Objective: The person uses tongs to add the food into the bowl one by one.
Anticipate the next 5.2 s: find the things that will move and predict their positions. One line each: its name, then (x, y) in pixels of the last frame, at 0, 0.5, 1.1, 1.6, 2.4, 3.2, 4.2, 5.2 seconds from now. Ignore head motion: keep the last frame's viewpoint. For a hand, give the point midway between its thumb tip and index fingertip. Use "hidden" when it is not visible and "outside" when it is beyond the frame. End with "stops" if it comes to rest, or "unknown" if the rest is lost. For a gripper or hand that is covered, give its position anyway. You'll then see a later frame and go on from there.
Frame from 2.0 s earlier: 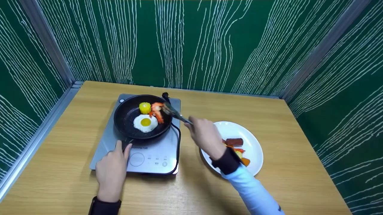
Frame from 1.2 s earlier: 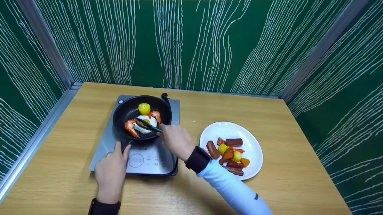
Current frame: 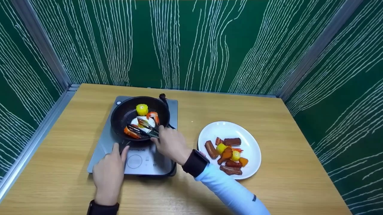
metal tongs: (145, 130) (147, 129) (162, 132) (189, 133) (220, 152) stops
right hand: (164, 134) (164, 134) (180, 138) (205, 144) (234, 159) (238, 161) stops

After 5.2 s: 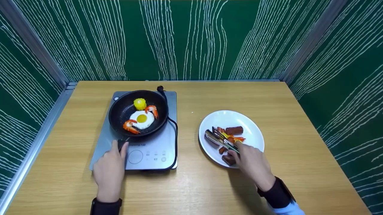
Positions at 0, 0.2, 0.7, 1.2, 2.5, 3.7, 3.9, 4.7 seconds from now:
metal tongs: (224, 142) (223, 139) (216, 128) (193, 116) (153, 124) (155, 125) (158, 125) (202, 133)
brown sausage piece: (212, 138) (211, 136) (203, 125) (180, 114) (140, 126) stops
right hand: (241, 150) (240, 148) (232, 136) (211, 124) (170, 129) (173, 130) (176, 131) (219, 142)

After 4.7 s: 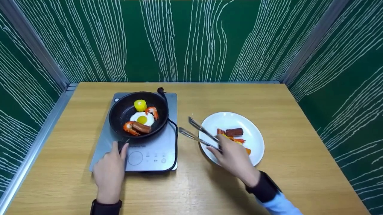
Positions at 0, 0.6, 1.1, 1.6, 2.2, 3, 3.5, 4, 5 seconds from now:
metal tongs: (202, 135) (230, 141) (231, 141) (231, 141) (231, 140) (218, 122) (189, 111) (166, 115) (162, 122)
yellow food chunk: (223, 139) (223, 139) (222, 140) (220, 141) (220, 139) (204, 120) (177, 110) (156, 117) (155, 124)
right hand: (219, 144) (246, 150) (248, 151) (247, 151) (248, 150) (234, 133) (206, 120) (185, 123) (179, 127)

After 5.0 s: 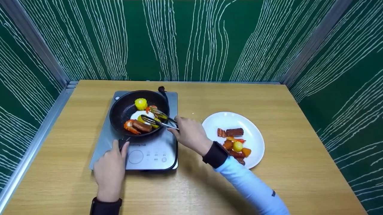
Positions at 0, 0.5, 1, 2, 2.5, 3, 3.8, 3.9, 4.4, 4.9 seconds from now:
metal tongs: (163, 121) (162, 121) (172, 123) (250, 135) (257, 137) (256, 136) (254, 134) (254, 134) (252, 132) (235, 121)
reddish-brown rectangular meat piece: (235, 132) (235, 132) (235, 132) (235, 132) (235, 132) (232, 127) (231, 125) (231, 124) (228, 122) (210, 113)
right hand: (180, 126) (180, 127) (191, 129) (264, 143) (271, 144) (270, 144) (269, 143) (269, 143) (266, 140) (250, 130)

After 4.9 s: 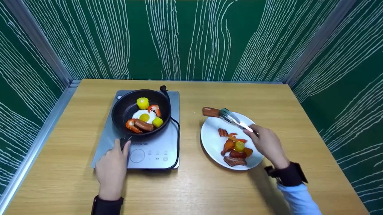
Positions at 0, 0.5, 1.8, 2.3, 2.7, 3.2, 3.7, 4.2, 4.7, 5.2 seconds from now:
metal tongs: (236, 121) (195, 107) (164, 112) (168, 112) (188, 121) (226, 131) (236, 136) (235, 136) (233, 136) (219, 124)
reddish-brown rectangular meat piece: (212, 112) (169, 102) (141, 110) stops
small striped bacon piece: (223, 133) (223, 133) (223, 133) (223, 133) (223, 133) (223, 133) (223, 133) (223, 133) (222, 131) (206, 119)
right hand: (252, 130) (213, 117) (182, 118) (185, 116) (205, 129) (241, 139) (251, 145) (250, 145) (249, 145) (235, 134)

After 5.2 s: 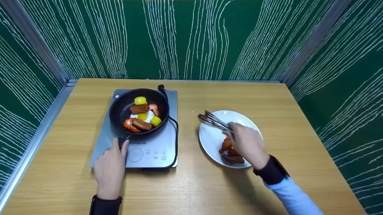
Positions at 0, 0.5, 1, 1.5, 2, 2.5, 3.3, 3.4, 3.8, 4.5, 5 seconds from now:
metal tongs: (217, 123) (182, 111) (163, 113) (163, 114) (164, 114) (170, 119) (219, 142) (229, 145) (251, 151) stops
small striped bacon piece: (204, 118) (167, 108) (151, 112) stops
right hand: (233, 132) (198, 117) (181, 119) (180, 119) (180, 120) (187, 124) (234, 148) (243, 151) (266, 159) stops

